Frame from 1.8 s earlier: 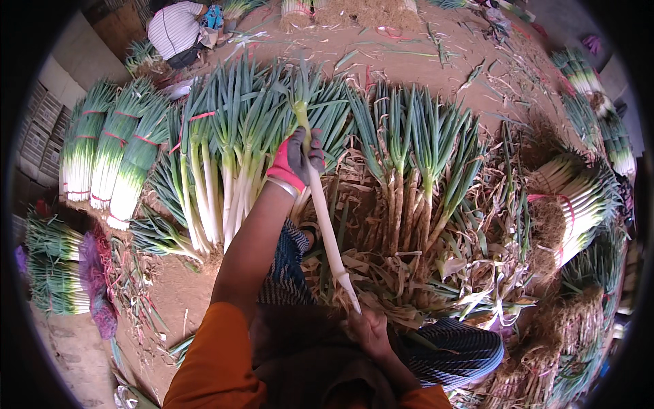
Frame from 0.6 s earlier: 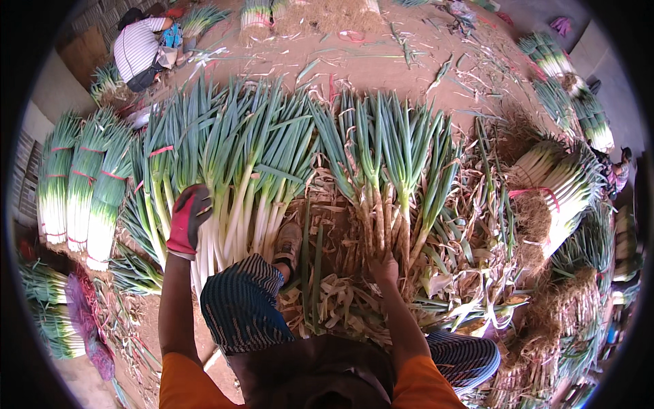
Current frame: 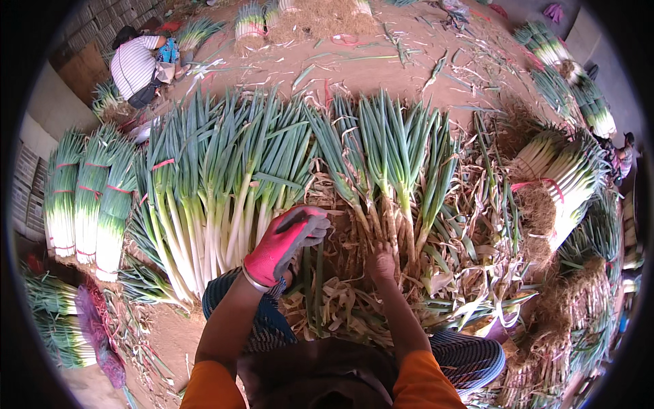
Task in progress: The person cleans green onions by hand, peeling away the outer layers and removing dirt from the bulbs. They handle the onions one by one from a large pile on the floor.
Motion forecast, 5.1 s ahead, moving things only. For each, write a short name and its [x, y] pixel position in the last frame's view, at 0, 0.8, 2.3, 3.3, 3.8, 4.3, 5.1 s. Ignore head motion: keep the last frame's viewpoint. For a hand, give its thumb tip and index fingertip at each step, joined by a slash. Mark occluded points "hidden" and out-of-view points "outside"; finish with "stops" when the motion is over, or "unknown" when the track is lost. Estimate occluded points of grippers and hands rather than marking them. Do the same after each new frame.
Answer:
green onion with long leaves: [387, 199] [353, 203] [321, 224] [336, 224] [326, 230] [300, 212] [317, 228]
left hand: [310, 219]/[321, 216] [308, 201]/[321, 205] [312, 193]/[327, 197] [339, 216]/[342, 204] [313, 200]/[336, 198] [282, 180]/[308, 175] [312, 199]/[337, 211]
right hand: [372, 252]/[374, 242] [366, 294]/[355, 280] [355, 360]/[355, 356] [341, 266]/[341, 272] [345, 313]/[345, 304] [339, 307]/[348, 285] [331, 301]/[328, 311]

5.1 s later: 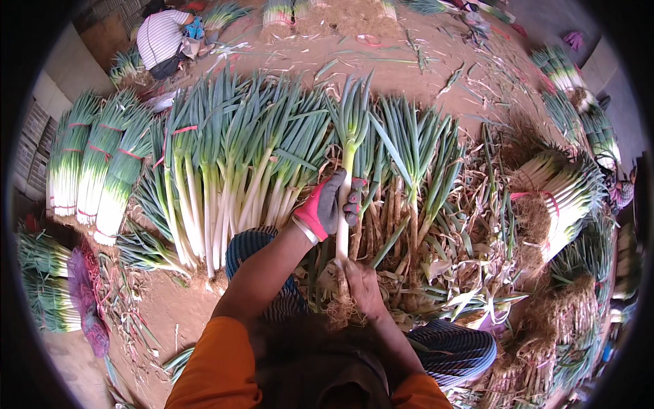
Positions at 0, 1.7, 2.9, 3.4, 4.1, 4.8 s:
green onion with long leaves: [344, 194] [225, 182] hidden hidden hidden hidden
green onion with forked leaves: hidden [390, 209] [359, 201] [345, 194] [320, 183] [344, 192]
left hand: [342, 169]/[362, 184] [228, 172]/[229, 174] [362, 184]/[365, 181] [343, 167]/[349, 171] [316, 136]/[320, 144] [339, 162]/[355, 170]
right hand: [349, 263]/[342, 276] [372, 295]/[368, 296] [370, 205]/[362, 206] [365, 319]/[368, 321] [353, 297]/[360, 282] [357, 267]/[339, 274]

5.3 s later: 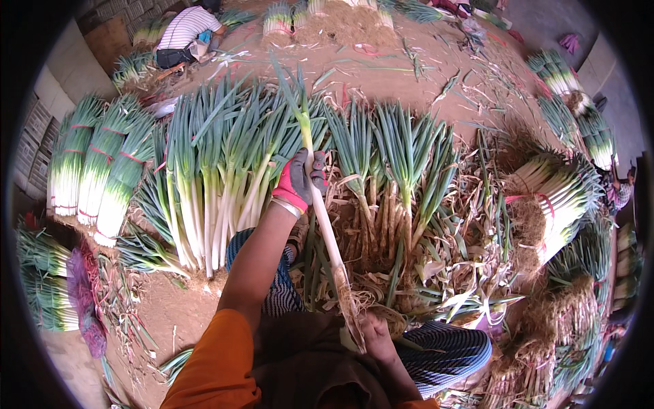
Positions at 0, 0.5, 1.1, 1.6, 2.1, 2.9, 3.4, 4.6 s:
green onion with forked leaves: [314, 189] [322, 184] [345, 188] [351, 186] [338, 182] [297, 174] [161, 210] hidden
thick leafy green onion: [361, 194] [361, 194] [361, 194] [361, 194] [361, 194] [361, 194] [361, 194] [336, 196]
left hand: [305, 149]/[318, 155] [318, 147]/[336, 152] [339, 171]/[360, 180] [347, 177]/[369, 189] [344, 186]/[355, 192] [298, 150]/[323, 157] [166, 239]/[162, 235] [328, 175]/[340, 184]
right hand: [360, 322]/[352, 328] [379, 319]/[384, 316] [339, 287]/[333, 293] [332, 287]/[344, 282] [298, 272]/[301, 271] [318, 309]/[322, 310] [341, 254]/[348, 248] [338, 305]/[340, 305]

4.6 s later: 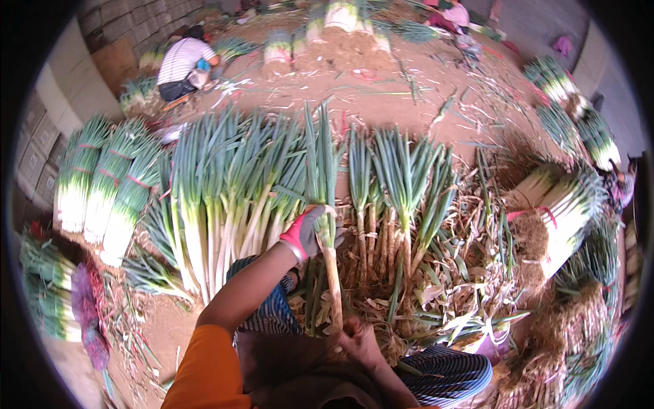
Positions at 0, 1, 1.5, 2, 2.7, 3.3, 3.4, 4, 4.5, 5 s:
thick leafy green onion: [325, 230] [352, 237] [349, 241] [361, 250] [340, 234] [350, 245] [349, 246] [354, 247] [358, 244] [346, 235]
left hand: [323, 207]/[335, 215] [358, 219]/[365, 223] [353, 223]/[361, 224] [351, 222]/[365, 225] [339, 206]/[347, 206] [358, 229]/[357, 223] [359, 229]/[357, 225] [364, 232]/[360, 229] [360, 225]/[370, 228] [342, 206]/[374, 221]
right hand: [334, 331]/[337, 332] [358, 303]/[353, 311] [367, 291]/[372, 289] [356, 267]/[354, 274] [340, 349]/[341, 345] [352, 276]/[349, 277] [354, 278]/[350, 277] [355, 278]/[348, 281] [357, 282]/[352, 279] [340, 282]/[347, 277]

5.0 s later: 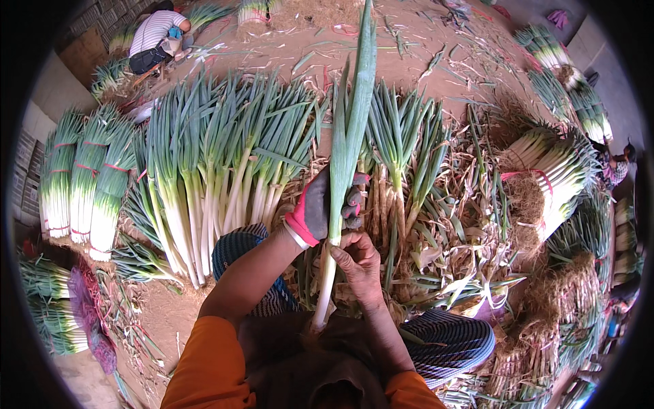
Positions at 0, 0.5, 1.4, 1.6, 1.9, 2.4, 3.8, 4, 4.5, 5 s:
thick leafy green onion: [338, 199] [331, 205] [295, 178] [304, 171] [315, 186] [305, 168] [185, 208] hidden hidden hidden
green onion with fanned leaves: hidden hidden [348, 175] [348, 175] [348, 175] [348, 175] [348, 175] [342, 172] [307, 194] [335, 201]
left hand: [331, 165]/[368, 181] [326, 160]/[351, 174] [270, 124]/[281, 126] [278, 123]/[295, 122] [311, 154]/[329, 162] [298, 138]/[316, 142] [190, 228]/[190, 232] [185, 219]/[181, 216] [307, 165]/[314, 174] [334, 173]/[348, 178]
right hand: [334, 251]/[341, 245] [325, 276]/[338, 273] [339, 299]/[344, 282] [333, 291]/[329, 273] [346, 261]/[326, 259] [345, 316]/[350, 289] [349, 246]/[362, 238] [352, 251]/[360, 242] [333, 331]/[332, 329] [347, 220]/[346, 222]

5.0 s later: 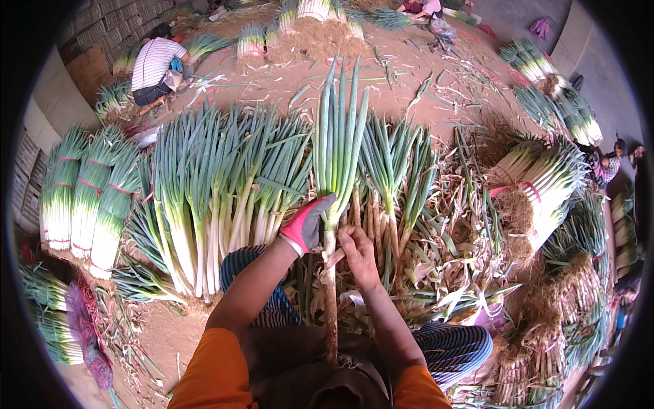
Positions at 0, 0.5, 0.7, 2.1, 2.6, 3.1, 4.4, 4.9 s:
green onion with fanned leaves: [331, 220] [339, 221] [333, 217] [339, 216] [316, 212] [336, 208] [334, 210] [328, 212]
left hand: [330, 197]/[342, 202] [341, 202]/[345, 202] [338, 199]/[342, 199] [332, 186]/[348, 190] [317, 173]/[352, 181] [317, 169]/[341, 179] [325, 178]/[347, 183] [318, 173]/[338, 179]
right hand: [342, 237]/[341, 240] [346, 259]/[348, 268] [341, 313]/[341, 315] [353, 232]/[346, 231] [389, 276]/[391, 280] [321, 236]/[321, 246] [331, 280]/[322, 278] [340, 327]/[339, 319]

